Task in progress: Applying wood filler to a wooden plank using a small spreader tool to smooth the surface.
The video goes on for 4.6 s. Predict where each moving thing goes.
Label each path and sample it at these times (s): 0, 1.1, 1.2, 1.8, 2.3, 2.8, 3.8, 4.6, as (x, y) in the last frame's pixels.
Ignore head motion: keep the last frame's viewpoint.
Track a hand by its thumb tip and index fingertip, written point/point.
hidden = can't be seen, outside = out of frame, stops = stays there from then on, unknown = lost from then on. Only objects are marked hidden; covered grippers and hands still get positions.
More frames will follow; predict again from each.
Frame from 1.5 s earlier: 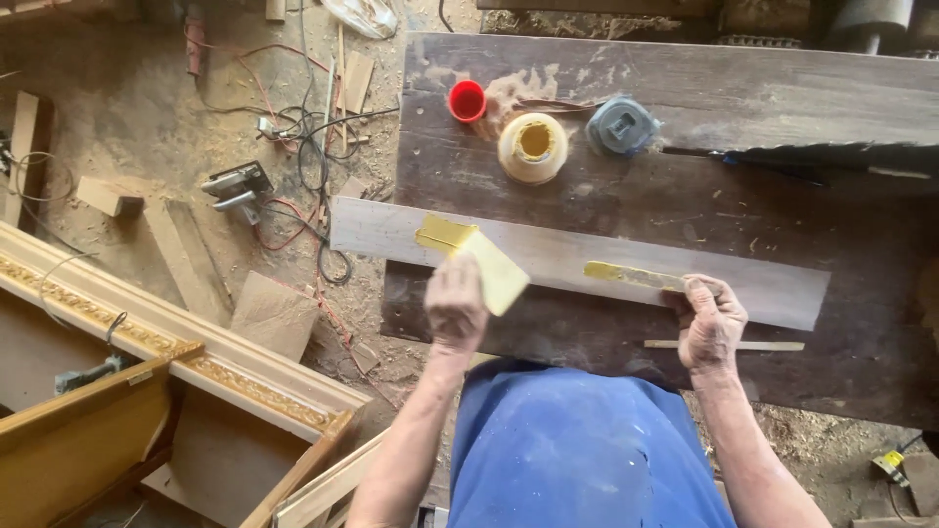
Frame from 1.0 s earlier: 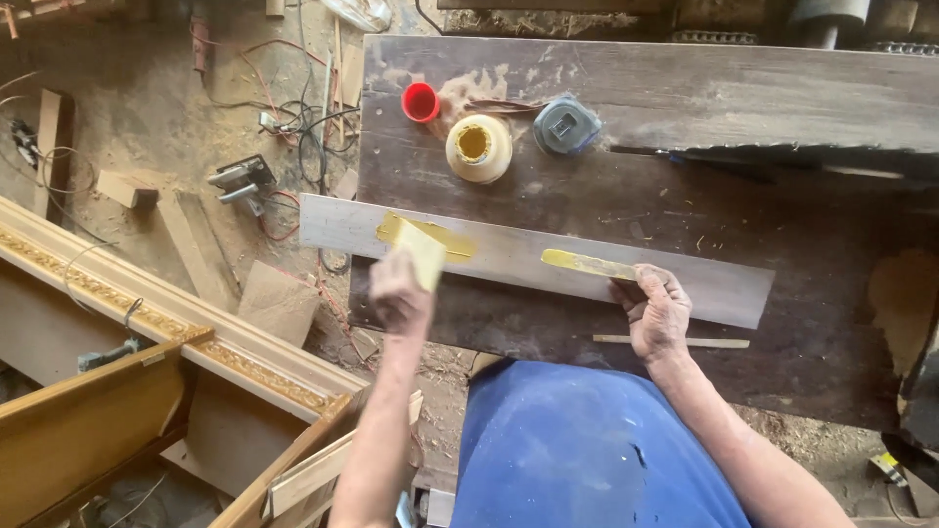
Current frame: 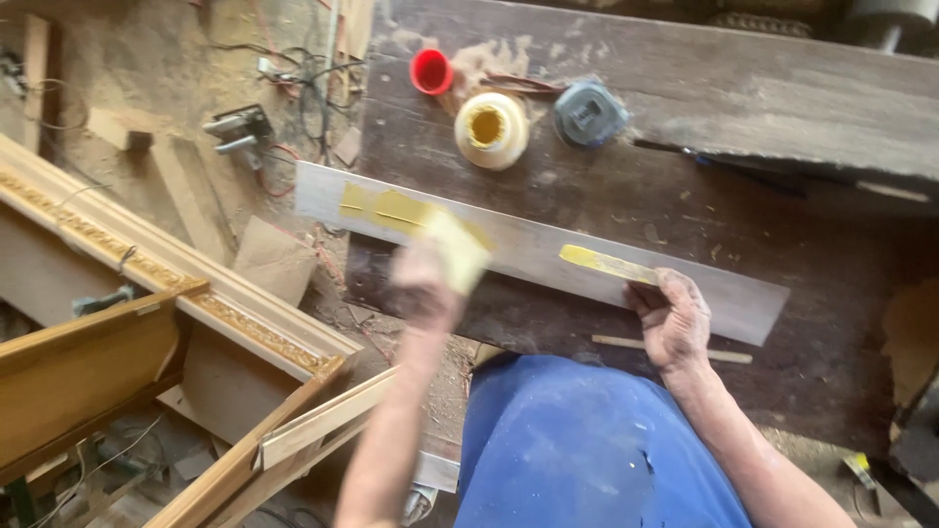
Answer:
pale yellow plastic spreader: (455, 249) (548, 283) (553, 289) (482, 260) (544, 320) (601, 328) (525, 263) (522, 318)
flat filler-coated stick: (612, 265) (638, 259) (644, 258) (666, 263) (668, 262) (668, 255) (671, 261) (672, 262)
left hand: (444, 259)/(443, 247) (525, 294)/(530, 284) (537, 298)/(548, 277) (478, 280)/(483, 257) (535, 310)/(548, 300) (587, 327)/(598, 309) (485, 272)/(501, 262) (512, 303)/(525, 294)
right hand: (666, 271)/(664, 273) (688, 273)/(686, 274) (696, 273)/(694, 275) (717, 279)/(718, 285) stops

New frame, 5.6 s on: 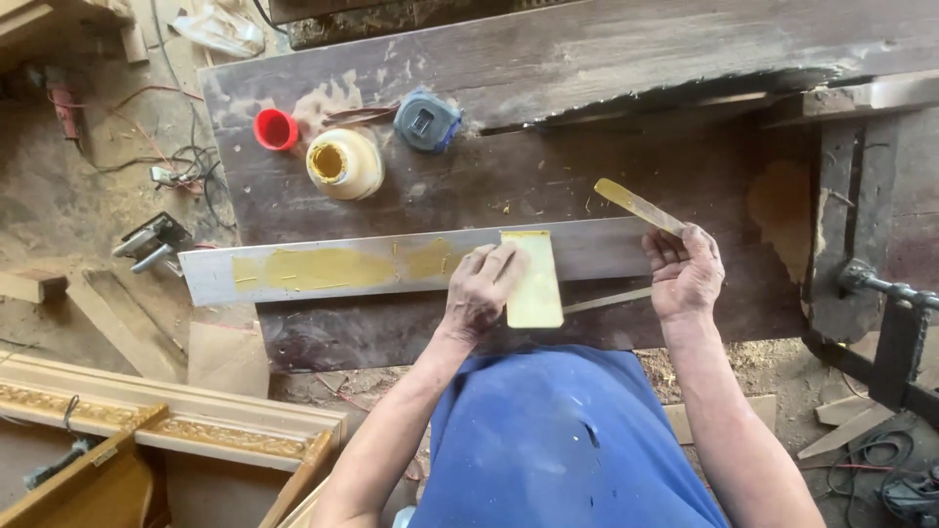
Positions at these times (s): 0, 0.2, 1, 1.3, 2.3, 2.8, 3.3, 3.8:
pale yellow plastic spreader: (533, 279) (527, 278) (410, 255) (266, 305) (292, 297) (268, 282) (230, 281) (178, 288)
flat filler-coated stick: (643, 210) (642, 205) (638, 208) (633, 214) (584, 252) (582, 240) (588, 237) (590, 245)
left hand: (516, 268)/(525, 255) (512, 270)/(522, 255) (420, 266)/(435, 277) (294, 307)/(312, 317) (318, 310)/(326, 316) (264, 300)/(261, 301) (225, 299)/(217, 286) (169, 304)/(168, 281)
right hand: (689, 226)/(692, 229) (690, 224)/(691, 227) (685, 225)/(688, 229) (679, 227)/(682, 233) (633, 256)/(634, 260) (627, 239)/(634, 243) (634, 242)/(640, 246) (633, 249)/(640, 252)

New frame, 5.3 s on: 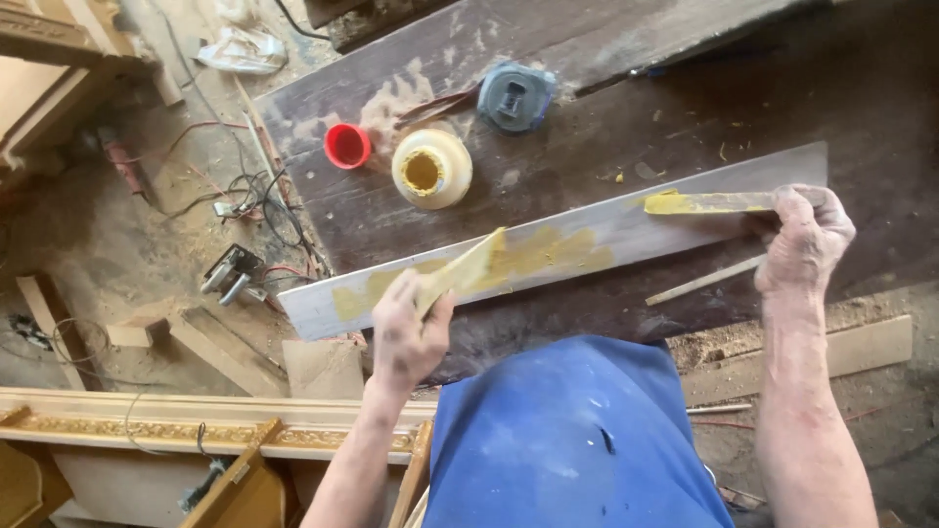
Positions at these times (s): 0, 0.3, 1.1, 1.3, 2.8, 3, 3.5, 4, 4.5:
pale yellow plastic spreader: (462, 271) (515, 284) (552, 288) (546, 286) (548, 263) (411, 315) (462, 315) (367, 325) (544, 265)
left hand: (451, 291)/(455, 279) (498, 300)/(514, 283) (549, 319)/(559, 293) (550, 318)/(553, 287) (526, 278)/(531, 272) (421, 327)/(416, 336) (467, 339)/(458, 317) (378, 338)/(373, 330) (526, 291)/(523, 288)

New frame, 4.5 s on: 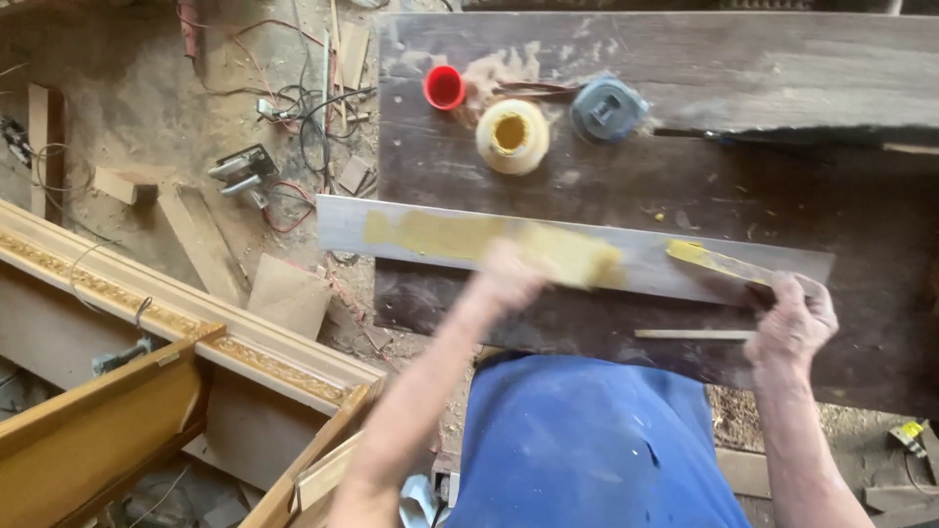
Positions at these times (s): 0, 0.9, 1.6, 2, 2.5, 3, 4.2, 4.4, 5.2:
pale yellow plastic spreader: (568, 257) (435, 253) (441, 247) (435, 257) (453, 220) (461, 291) (491, 302) (495, 312) (478, 273)
flat filler-coated stick: (731, 267) (633, 258) stops
left hand: (543, 273)/(541, 269) (428, 275)/(442, 259) (438, 267)/(450, 251) (407, 274)/(436, 254) (439, 231)/(439, 219) (453, 310)/(466, 296) (491, 327)/(491, 300) (492, 338)/(503, 315) (479, 283)/(468, 274)
right hand: (781, 275)/(789, 285) (675, 266)/(681, 272) (675, 267)/(681, 271) (675, 268)/(681, 273) (673, 268)/(678, 273) (673, 266)/(678, 274) (669, 261)/(675, 266) stops

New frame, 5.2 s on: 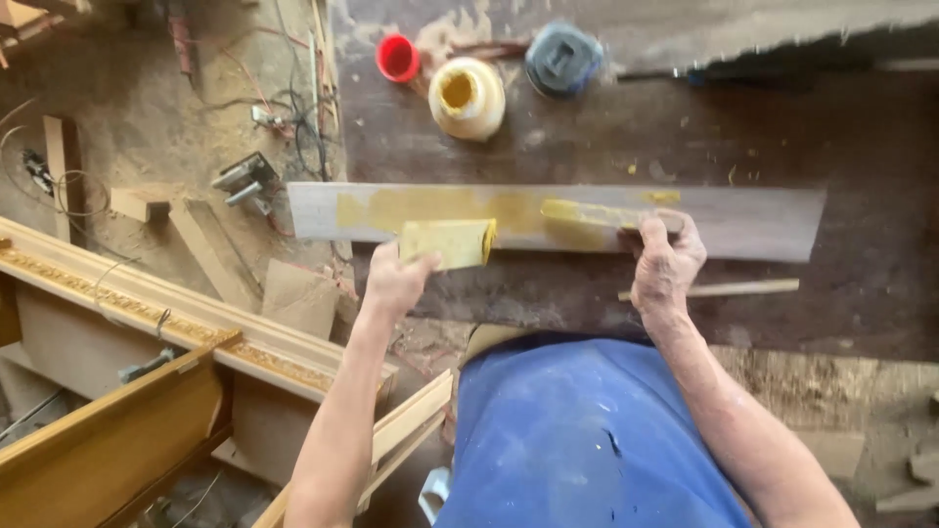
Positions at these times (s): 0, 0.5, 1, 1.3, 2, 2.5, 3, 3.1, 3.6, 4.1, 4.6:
pale yellow plastic spreader: (448, 243) (459, 286) (502, 244) (539, 274) (548, 270) (538, 265) (537, 240) (536, 246) (467, 223) (552, 245) (561, 270)
flat filler-coated stick: (606, 216) (616, 213) (613, 211) (696, 205) stops
left hand: (449, 254)/(438, 245) (456, 313)/(467, 286) (482, 252)/(480, 256) (522, 284)/(545, 273) (531, 294)/(550, 276) (514, 282)/(539, 266) (505, 261)/(536, 248) (506, 263)/(539, 249) (462, 237)/(454, 223) (534, 258)/(554, 247) (546, 289)/(563, 270)
right hand: (648, 209)/(650, 215) (662, 214)/(664, 218) (658, 213)/(662, 218) (742, 220)/(746, 223) (747, 207)/(748, 212) (750, 209)/(752, 213) (747, 212)/(746, 217) stops

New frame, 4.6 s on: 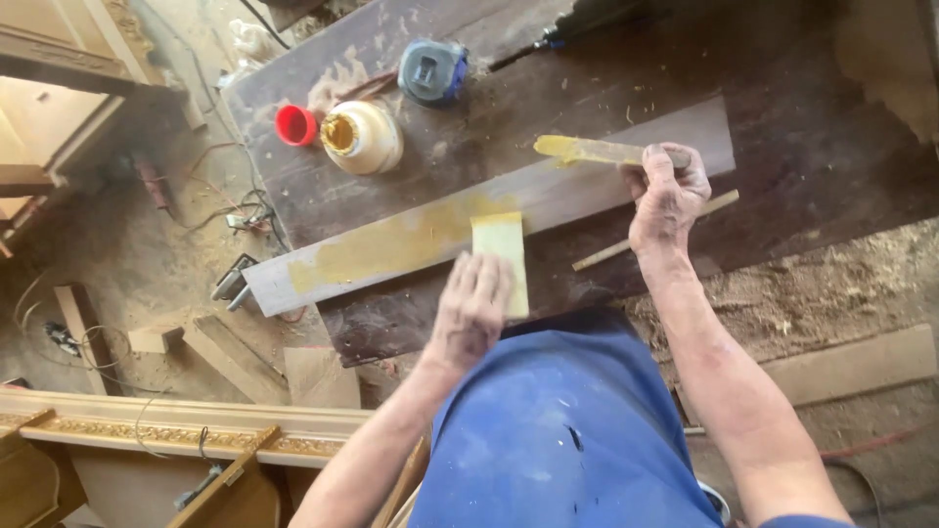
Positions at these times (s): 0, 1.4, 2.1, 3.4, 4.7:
pale yellow plastic spreader: (500, 263) (468, 174) (433, 239) (249, 324) (243, 349)
flat filler-coated stick: (603, 153) (720, 125) (621, 184) (415, 206) (461, 185)
long pale wooden plank: (493, 211) (493, 211) (493, 211) (493, 211) (480, 197)
left hand: (491, 285)/(503, 261) (474, 190)/(454, 176) (423, 255)/(428, 240) (251, 334)/(249, 329) (248, 370)/(241, 351)
right hand: (648, 147)/(651, 153) (791, 97)/(805, 101) (665, 160)/(672, 160) (422, 191)/(425, 197) (503, 223)/(485, 122)

